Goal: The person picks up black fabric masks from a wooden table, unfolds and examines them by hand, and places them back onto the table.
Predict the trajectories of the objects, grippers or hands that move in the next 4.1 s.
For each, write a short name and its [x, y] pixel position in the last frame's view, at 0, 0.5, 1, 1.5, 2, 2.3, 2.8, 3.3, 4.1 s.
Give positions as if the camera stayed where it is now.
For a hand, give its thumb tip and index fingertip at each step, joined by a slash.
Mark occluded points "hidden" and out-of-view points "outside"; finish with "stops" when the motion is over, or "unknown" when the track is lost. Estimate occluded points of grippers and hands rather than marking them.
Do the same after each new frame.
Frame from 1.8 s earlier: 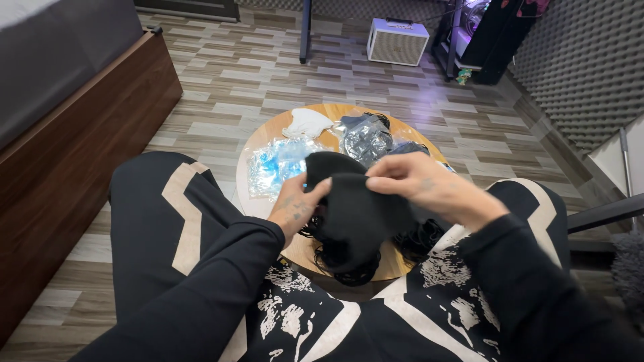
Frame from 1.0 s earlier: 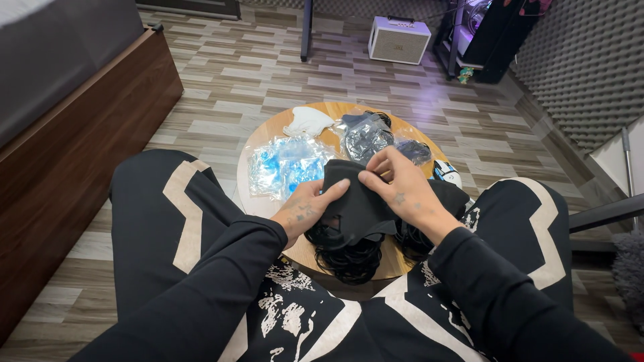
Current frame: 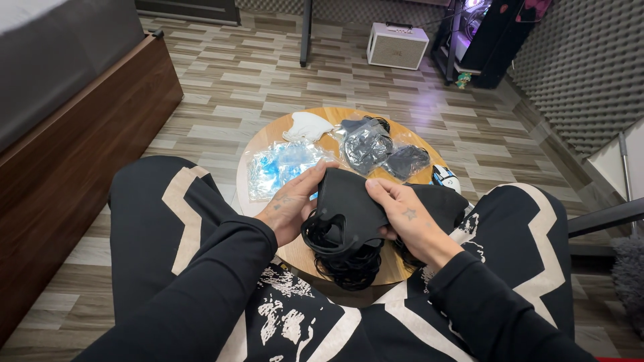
stack of black fabric masks: [348, 206] [353, 205] [335, 194] [324, 189] [321, 188] [319, 184] [325, 173] [344, 201] [354, 202]
black fabric mask: hidden hidden hidden [352, 223] [371, 205] [416, 179] [353, 214] [351, 201] hidden
left hand: [325, 162]/[337, 166] [340, 171]/[346, 185] [335, 181]/[329, 189] [324, 179]/[318, 185] [323, 177]/[316, 183] [320, 174]/[314, 180] [337, 181]/[332, 188] [342, 174]/[350, 194] [325, 161]/[332, 157]
right hand: [368, 185]/[356, 196] [370, 178]/[360, 185] [376, 175]/[370, 180] [361, 218]/[372, 201] [378, 185]/[384, 180] [428, 154]/[431, 150] [352, 183]/[347, 183] [350, 167]/[361, 165] [367, 177]/[361, 184]

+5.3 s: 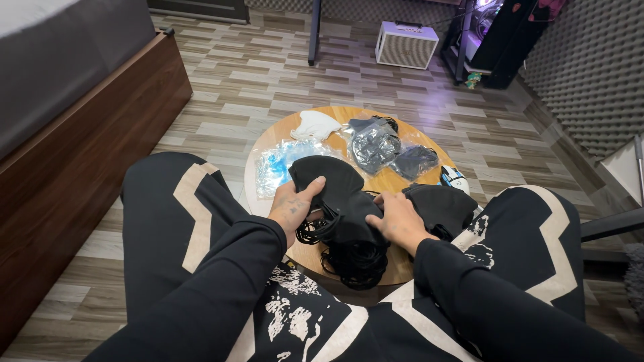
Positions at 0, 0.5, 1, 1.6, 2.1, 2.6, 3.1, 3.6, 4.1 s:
stack of black fabric masks: [327, 182] [325, 182] [324, 181] [322, 169] [344, 186] [354, 195] [355, 200] [358, 195] [329, 178]
black fabric mask: [358, 218] [361, 215] [374, 201] [412, 156] [356, 191] hidden hidden hidden hidden
left hand: [328, 174]/[322, 181] [329, 173]/[316, 178] [329, 172]/[319, 178] [323, 160]/[318, 168] [356, 181]/[354, 190] [350, 171]/[353, 187] [334, 161]/[341, 157] [355, 172]/[353, 180] [330, 172]/[324, 181]
right hand: [370, 217]/[377, 202] [372, 215]/[382, 201] [389, 184]/[395, 180] [429, 139]/[432, 128] [361, 169]/[370, 163] [364, 166]/[366, 168] [369, 178]/[363, 184] [365, 170]/[361, 172] [383, 189]/[383, 192]

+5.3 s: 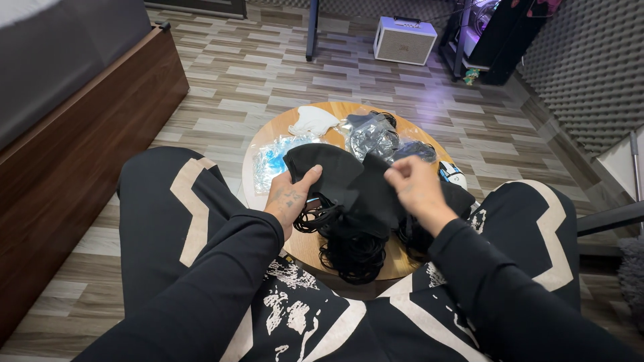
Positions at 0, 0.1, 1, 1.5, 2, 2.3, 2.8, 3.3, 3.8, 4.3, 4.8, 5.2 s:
stack of black fabric masks: [325, 170] [327, 170] [337, 181] [353, 190] [353, 196] [350, 201] [376, 174] [406, 178] [399, 186] stops
black fabric mask: [374, 194] [389, 175] [351, 185] hidden hidden hidden hidden hidden hidden hidden hidden hidden
pile of clear and blue plastic bags: [274, 163] [274, 163] [274, 163] [274, 163] [274, 163] [274, 163] [274, 163] [274, 163] [327, 158] [320, 158] [310, 164] [307, 167]
left hand: [326, 164]/[320, 171] [329, 163]/[322, 170] [348, 171]/[346, 188] [352, 168]/[352, 189] [332, 154]/[338, 151] [339, 159]/[345, 158] [364, 157]/[350, 157] [280, 166]/[265, 169] [302, 179]/[270, 188] [293, 188]/[283, 188] [280, 151]/[272, 144] [280, 175]/[265, 166]
right hand: [388, 173]/[394, 169] [404, 155]/[407, 152] [357, 159]/[364, 157] [361, 157]/[365, 158] [368, 167]/[361, 174] [363, 172]/[357, 188] [380, 159]/[382, 166] [410, 168]/[406, 175] [402, 175]/[400, 185] stops

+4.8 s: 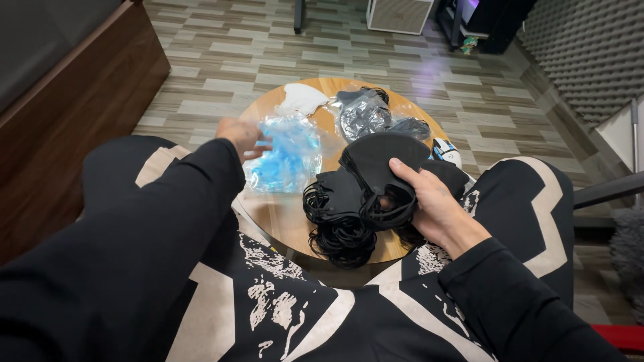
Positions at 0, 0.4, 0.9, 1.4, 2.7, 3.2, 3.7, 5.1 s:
stack of black fabric masks: [383, 169] [388, 168] [381, 167] [361, 150] [388, 124] [370, 179] [339, 191] [349, 177]
clear plastic bag: hidden hidden [298, 132] [309, 88] [328, 170] [334, 193] [336, 193] [355, 180]
pile of clear and blue plastic bags: [284, 154] [286, 154] [279, 168] stops
left hand: [263, 135]/[255, 128] [266, 160]/[250, 151] [294, 124]/[277, 123] [288, 92]/[280, 76] [326, 159]/[323, 151] [340, 178]/[339, 165] [351, 175]/[352, 161] [352, 158]/[339, 158]
right hand: [387, 161]/[387, 172] [390, 160]/[389, 171] [384, 158]/[385, 170] [361, 141]/[370, 149] [387, 127]/[389, 121] [358, 179]/[363, 169] [355, 179]/[366, 178] [361, 154]/[358, 166]

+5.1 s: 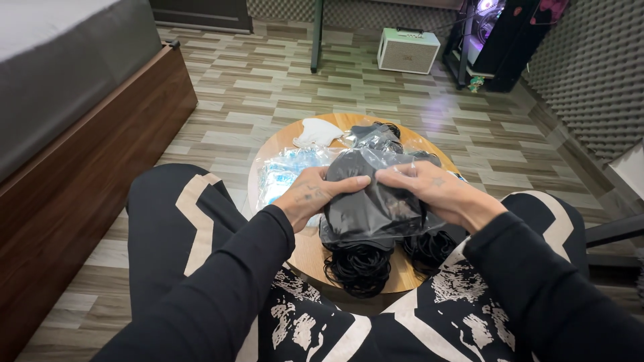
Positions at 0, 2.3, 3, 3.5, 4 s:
left hand: [373, 180]/[359, 181] [261, 145]/[258, 148] [261, 146]/[261, 149] [279, 152]/[276, 154] [302, 172]/[299, 191]

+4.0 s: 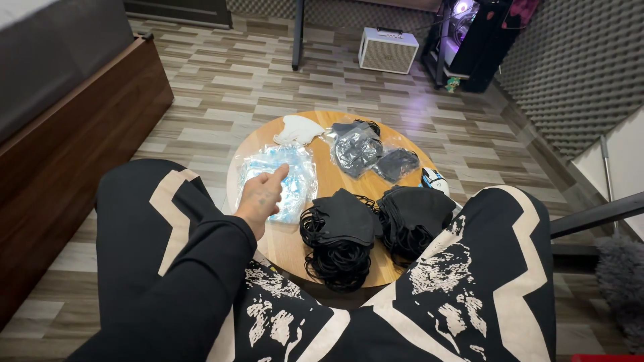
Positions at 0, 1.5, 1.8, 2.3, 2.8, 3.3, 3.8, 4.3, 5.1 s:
black fabric mask: [344, 216] [344, 216] [343, 209] [375, 193] [339, 212] [305, 195] stops
left hand: [286, 167]/[283, 186] [290, 175]/[282, 205] [292, 176]/[283, 205] [312, 179]/[305, 200] [350, 200]/[345, 199] [296, 178]/[295, 181] [296, 182]/[294, 186] [291, 184]/[296, 195] [292, 184]/[296, 194]
right hand: [602, 185]/[584, 179] [350, 219]/[353, 195] [354, 212]/[357, 185] [387, 174]/[390, 170] [332, 188]/[329, 182] [386, 200]/[385, 195] [395, 174]/[396, 173] [420, 180]/[430, 166] [421, 183]/[429, 166]

